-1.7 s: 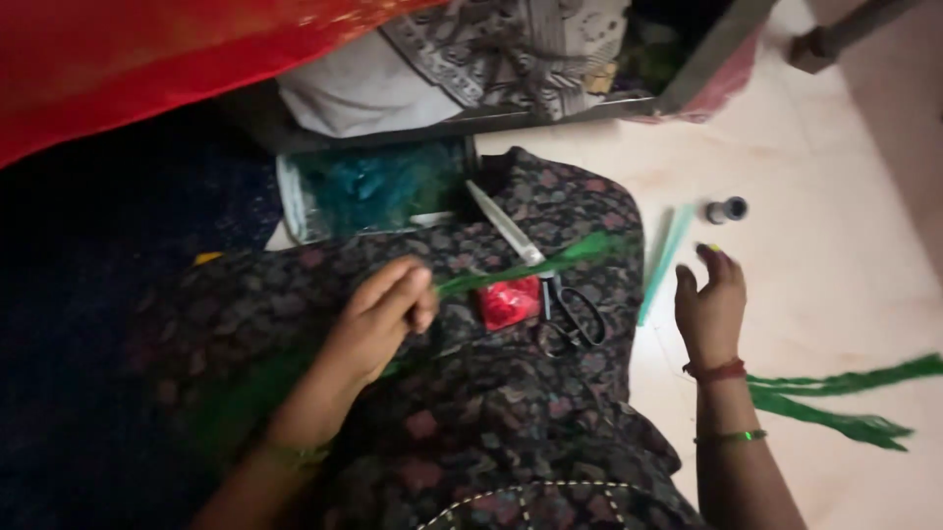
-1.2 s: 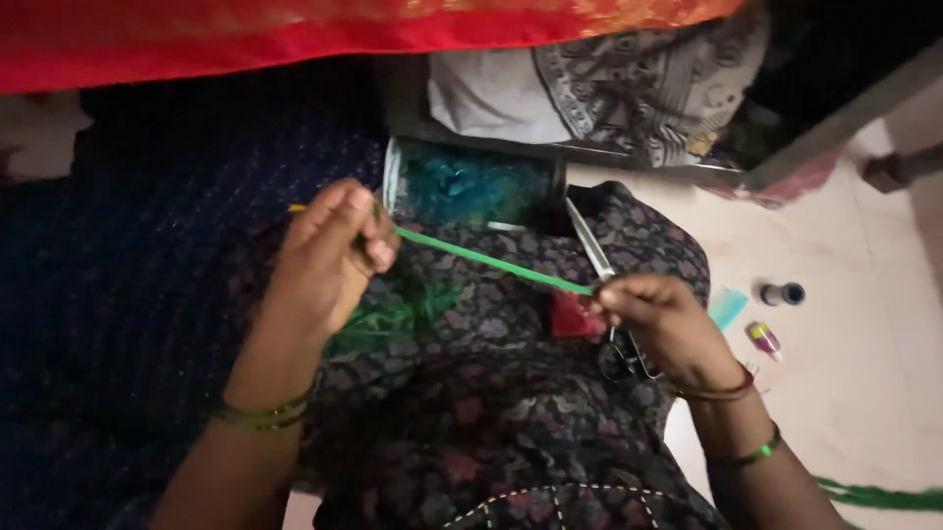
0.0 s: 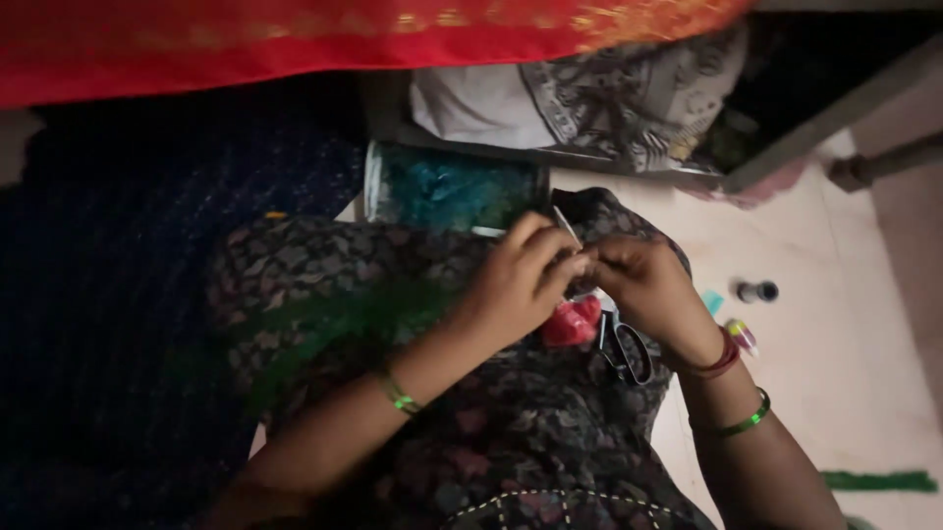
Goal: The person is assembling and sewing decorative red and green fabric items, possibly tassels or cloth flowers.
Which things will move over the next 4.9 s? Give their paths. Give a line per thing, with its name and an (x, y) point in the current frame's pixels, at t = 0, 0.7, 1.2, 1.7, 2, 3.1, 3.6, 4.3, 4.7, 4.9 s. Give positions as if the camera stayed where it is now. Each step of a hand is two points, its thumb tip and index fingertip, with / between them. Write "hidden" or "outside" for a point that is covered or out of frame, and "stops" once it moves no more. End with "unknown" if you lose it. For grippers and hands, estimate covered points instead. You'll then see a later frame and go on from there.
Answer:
black-handled tailor scissors: (606, 305) (606, 305) (613, 315) (637, 331) (636, 333) (619, 305) (618, 285) stops
green thread bundle: (567, 265) (508, 255) (465, 261) (484, 227) (484, 224) (459, 252) (478, 277) (546, 287) stops
left hand: (581, 257)/(578, 236) (534, 255)/(524, 251) (506, 216)/(498, 215) (486, 197)/(482, 205) (487, 193)/(482, 196) (487, 201)/(478, 199) (526, 212)/(524, 205) (579, 292)/(570, 295) (675, 387)/(666, 396) (686, 395)/(674, 407)
right hand: (586, 264)/(584, 259) (644, 281)/(644, 267) (638, 408)/(651, 365) (638, 397)/(659, 356) (639, 401)/(631, 384) (627, 364)/(645, 341) (793, 344)/(788, 346) (728, 369)/(726, 370) (776, 385)/(763, 382) (759, 370)/(746, 368)

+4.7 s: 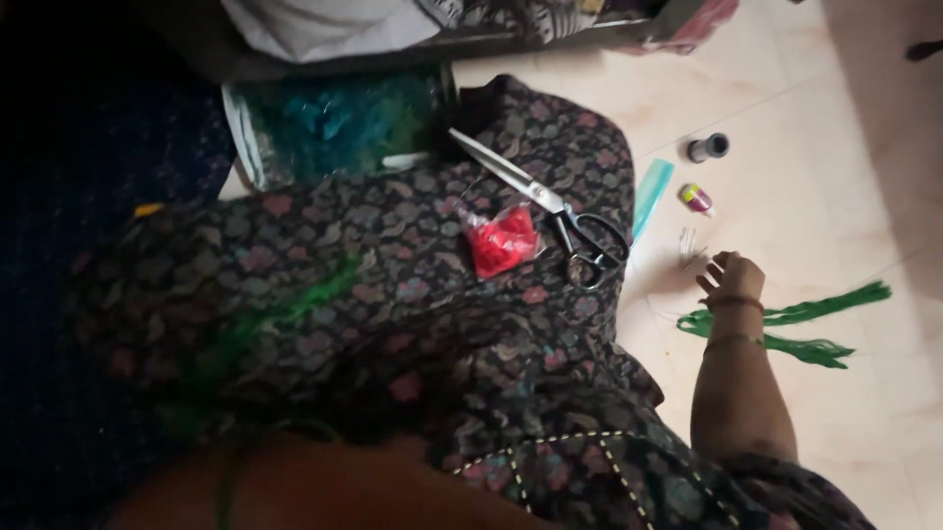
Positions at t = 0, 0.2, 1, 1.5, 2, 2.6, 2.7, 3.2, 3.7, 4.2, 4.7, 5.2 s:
green thread bundle: (426, 259) (424, 258) (417, 255) (417, 274) (397, 265) (385, 262) (383, 263) (389, 262) (395, 262) (432, 273) (438, 263) (559, 186)
sewing needle: hidden hidden hidden (450, 228) (491, 186) hidden hidden hidden (517, 292) (635, 182) (737, 87) (825, 6)
left hand: (556, 386)/(556, 389) (558, 410)/(558, 411) (456, 242)/(462, 230) (450, 278)/(452, 283) (435, 260)/(431, 242) (422, 262)/(425, 254) (422, 264)/(421, 256) (428, 262)/(423, 258) (431, 261)/(435, 253) (450, 289)/(457, 278) (448, 280)/(453, 262) (419, 299)/(426, 291)
right hand: (729, 258)/(716, 259) (711, 248)/(698, 249) (550, 279)/(546, 263) (482, 281)/(460, 261) (506, 256)/(481, 240) (473, 291)/(464, 273) (471, 296)/(467, 275) (471, 298)/(469, 275) (473, 296)/(466, 268) (452, 269)/(453, 256) (465, 261)/(449, 235) (837, 20)/(840, 9)

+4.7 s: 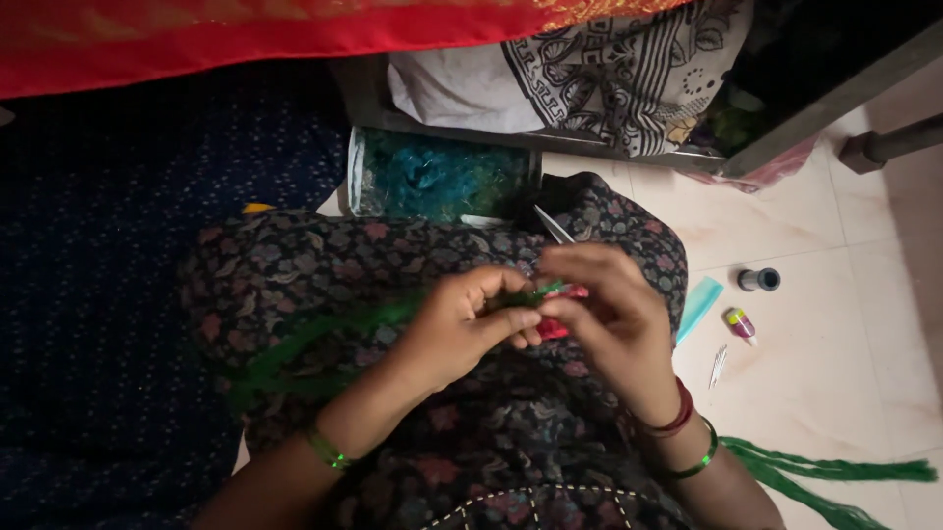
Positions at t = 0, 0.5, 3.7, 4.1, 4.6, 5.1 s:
green thread bundle: (530, 296) (635, 260) hidden hidden hidden hidden
green thread bundle: (306, 336) (306, 336) (312, 303) (327, 299) (367, 286) (264, 199)
sewing needle: (809, 213) (891, 165) hidden hidden hidden hidden
left hand: (531, 315)/(537, 301) (502, 325)/(508, 320) (330, 326)/(304, 293) (328, 305)/(320, 303) (336, 281)/(358, 290) (352, 200)/(323, 189)
right hand: (560, 297)/(553, 272) (901, 179)/(904, 170) unknown

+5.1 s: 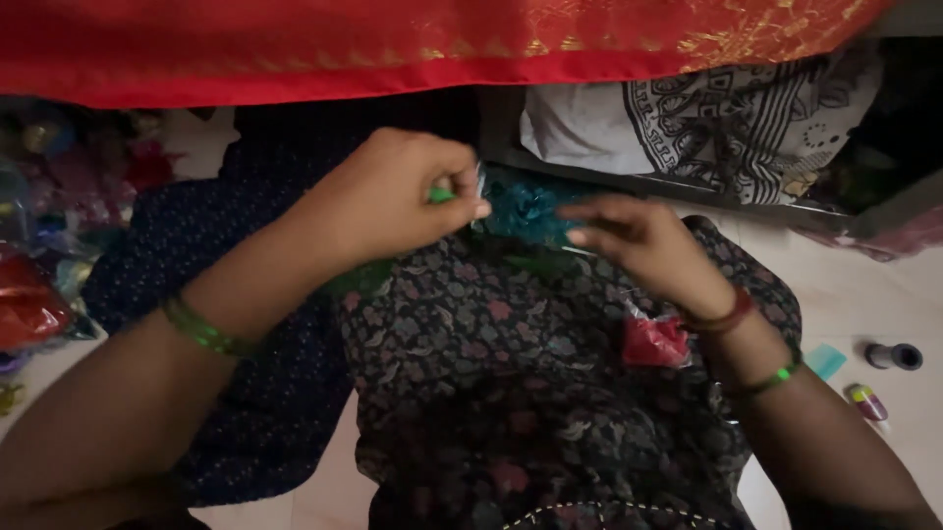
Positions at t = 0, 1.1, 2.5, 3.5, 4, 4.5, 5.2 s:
green thread bundle: (445, 196) (520, 174) (524, 191) (567, 194) (527, 220) (558, 206) (556, 204)
left hand: (481, 213)/(458, 202) (557, 145)/(531, 134) (529, 183)/(517, 177) (540, 193)/(521, 170) (588, 122)/(552, 134) (500, 203)/(488, 184) (534, 185)/(521, 171)
right hand: (572, 242)/(562, 216) (651, 198)/(645, 184) (651, 231)/(645, 209) (628, 182)/(618, 177) (514, 240)/(515, 201) (715, 231)/(702, 231) (585, 236)/(572, 227)

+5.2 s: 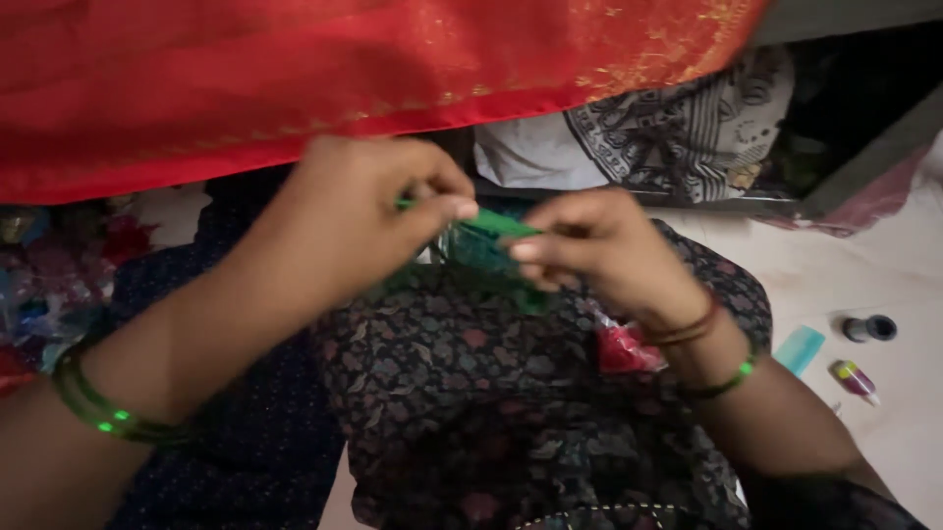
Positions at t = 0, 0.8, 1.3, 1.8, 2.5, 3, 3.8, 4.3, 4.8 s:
green thread bundle: (494, 225) (524, 211) (502, 241) (507, 239) (542, 222) (522, 242) (521, 263) (580, 253) (585, 276)
left hand: (464, 212)/(452, 200) (451, 211)/(436, 200) (509, 226)/(498, 228) (438, 184)/(446, 170) (494, 223)/(479, 217) (545, 256)/(526, 261) (453, 227)/(457, 216) (507, 257)/(511, 275) (536, 256)/(538, 275)
right hand: (528, 251)/(517, 243) (720, 200)/(688, 229) (591, 228)/(579, 180) (648, 253)/(629, 257) (716, 231)/(695, 255) (549, 282)/(525, 213) (666, 333)/(665, 351) (709, 225)/(704, 246) (679, 239)/(692, 244)

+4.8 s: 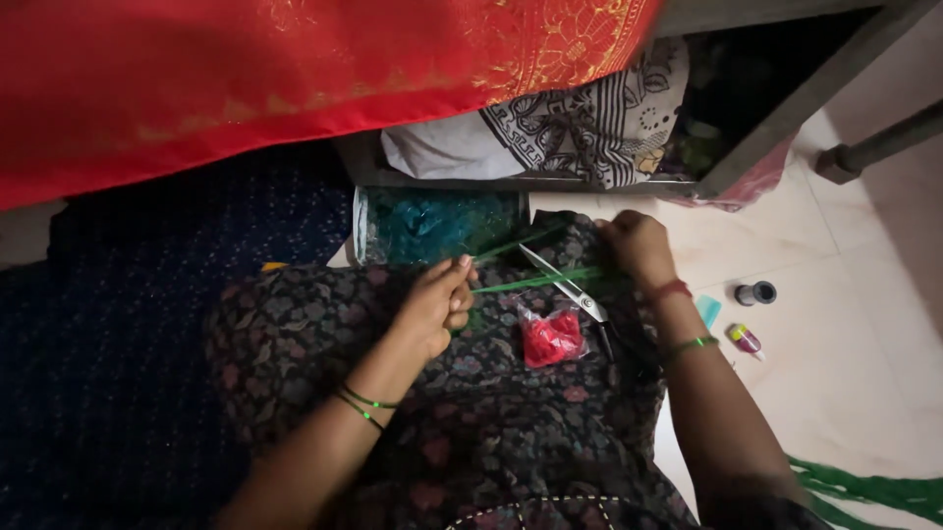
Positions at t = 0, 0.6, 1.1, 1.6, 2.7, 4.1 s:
green thread bundle: (516, 272) (516, 286) (327, 306) (223, 310) (266, 407) (591, 311)
left hand: (464, 259)/(468, 278) (447, 233)/(456, 258) (227, 263)/(246, 283) (32, 345)/(47, 348) (152, 427)/(145, 443) (529, 280)/(529, 305)
right hand: (601, 227)/(612, 231) (555, 280)/(550, 271) (491, 298)/(488, 309) (719, 189)/(718, 200) (399, 338)/(404, 333) (700, 303)/(695, 304)

